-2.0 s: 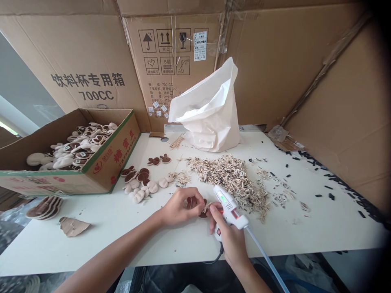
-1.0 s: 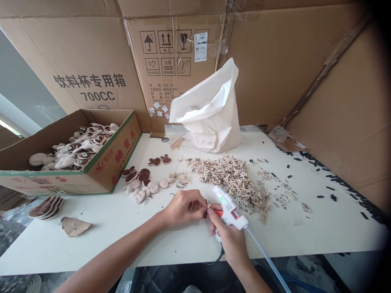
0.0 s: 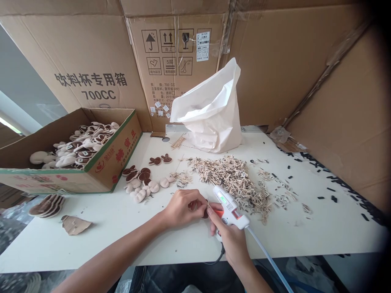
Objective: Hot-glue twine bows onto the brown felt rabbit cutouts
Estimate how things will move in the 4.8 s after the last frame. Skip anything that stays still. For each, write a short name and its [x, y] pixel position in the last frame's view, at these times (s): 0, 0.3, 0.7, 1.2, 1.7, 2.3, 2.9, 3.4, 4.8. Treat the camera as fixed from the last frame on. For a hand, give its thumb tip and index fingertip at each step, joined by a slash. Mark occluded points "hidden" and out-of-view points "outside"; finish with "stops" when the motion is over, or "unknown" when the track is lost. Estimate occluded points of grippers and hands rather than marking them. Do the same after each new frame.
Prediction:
left hand: [203, 206]/[206, 208] [204, 206]/[206, 208] [201, 203]/[203, 205] [195, 191]/[193, 197] [206, 208]/[209, 207] [206, 207]/[206, 207] [203, 205]/[203, 207] [197, 195]/[196, 197] [202, 203]/[204, 208]

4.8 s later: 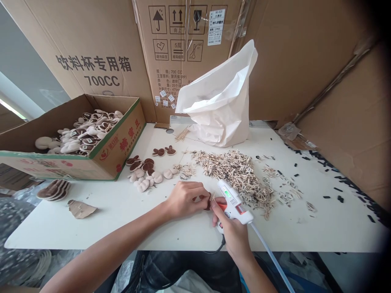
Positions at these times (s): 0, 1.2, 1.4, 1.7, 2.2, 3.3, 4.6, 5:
left hand: [206, 196]/[207, 201] [209, 201]/[210, 201] [208, 198]/[209, 198] [208, 187]/[207, 192] [213, 199]/[212, 197] [211, 194]/[209, 197] [211, 199]/[212, 200] [212, 200]/[214, 202]

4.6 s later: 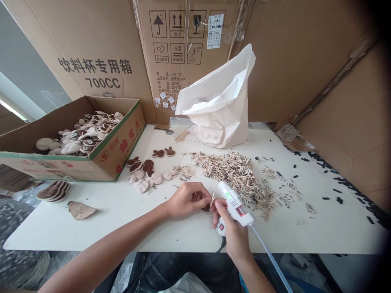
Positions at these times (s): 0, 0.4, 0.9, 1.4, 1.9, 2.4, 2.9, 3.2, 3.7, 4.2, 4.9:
brown felt rabbit cutout: [206, 205] [207, 206] [207, 207] [207, 207] [206, 204] [206, 204] [206, 203] [207, 208] [207, 209] [208, 198] [213, 196]
twine bow: [213, 199] [215, 199] [215, 199] [214, 199] [200, 193] [207, 201] [199, 193] [207, 201] [207, 207] [205, 191] [203, 185]
left hand: [210, 200]/[211, 202] [211, 201]/[213, 203] [212, 201]/[212, 204] [214, 205]/[212, 204] [204, 198]/[201, 197] [210, 207]/[205, 207] [202, 196]/[200, 196] [206, 207]/[204, 205] [207, 211]/[206, 211] [205, 195]/[202, 194] [206, 187]/[201, 189]
right hand: [217, 200]/[214, 207] [214, 201]/[215, 204] [214, 200]/[215, 202] [215, 200]/[215, 203] [215, 201]/[215, 206] [216, 200]/[215, 205] [216, 200]/[216, 206] [217, 200]/[215, 206] [217, 200]/[215, 207] [217, 200]/[216, 205] [217, 199]/[219, 200]

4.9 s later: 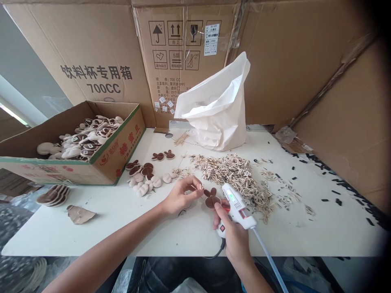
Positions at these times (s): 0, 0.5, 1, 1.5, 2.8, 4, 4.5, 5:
white hot glue gun: [238, 209] [236, 208] [235, 210] [230, 214] [230, 215] [228, 213] [236, 210] [241, 209]
brown felt rabbit cutout: [212, 199] [213, 196] [204, 183] [203, 182] [204, 184] [203, 182] [208, 187] [216, 200]
twine bow: [202, 188] [210, 197] [200, 181] [198, 181] [198, 182] [197, 182] [201, 185] [208, 196]
left hand: [205, 190]/[200, 192] [211, 203]/[207, 203] [203, 185]/[198, 187] [201, 184]/[196, 185] [201, 186]/[196, 186] [199, 184]/[194, 186] [204, 189]/[198, 190] [210, 199]/[207, 199]
right hand: [216, 202]/[219, 203] [215, 202]/[216, 202] [217, 202]/[215, 212] [214, 207]/[210, 222] [213, 209]/[214, 226] [213, 207]/[209, 220] [224, 200]/[216, 205] [217, 202]/[218, 203]

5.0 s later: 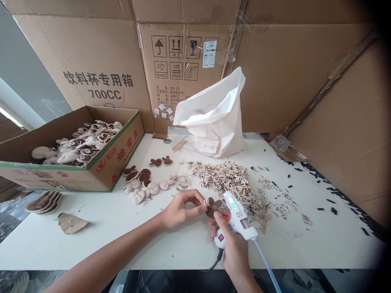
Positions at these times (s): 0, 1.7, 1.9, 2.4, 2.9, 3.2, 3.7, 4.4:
twine bow: [205, 204] [206, 201] [207, 202] [212, 208] [213, 210] [212, 210] stops
left hand: [207, 207]/[205, 207] [204, 201]/[201, 199] [204, 203]/[201, 202] [209, 207]/[207, 207] [209, 208]/[208, 208] [208, 207]/[205, 206] [208, 207]/[205, 206] [203, 204]/[205, 197]

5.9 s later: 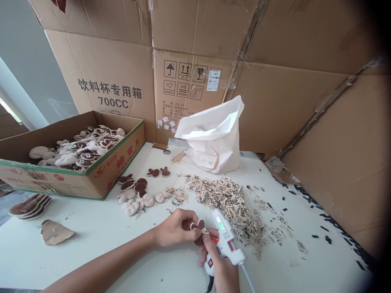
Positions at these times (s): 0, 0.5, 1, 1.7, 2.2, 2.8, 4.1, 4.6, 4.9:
left hand: [203, 231]/[200, 232] [201, 230]/[199, 232] [201, 231]/[198, 232] [201, 229]/[199, 230] [200, 231]/[197, 230] [200, 229]/[198, 230] [191, 204]/[192, 212] [191, 219]/[191, 220] [195, 227]/[195, 218]

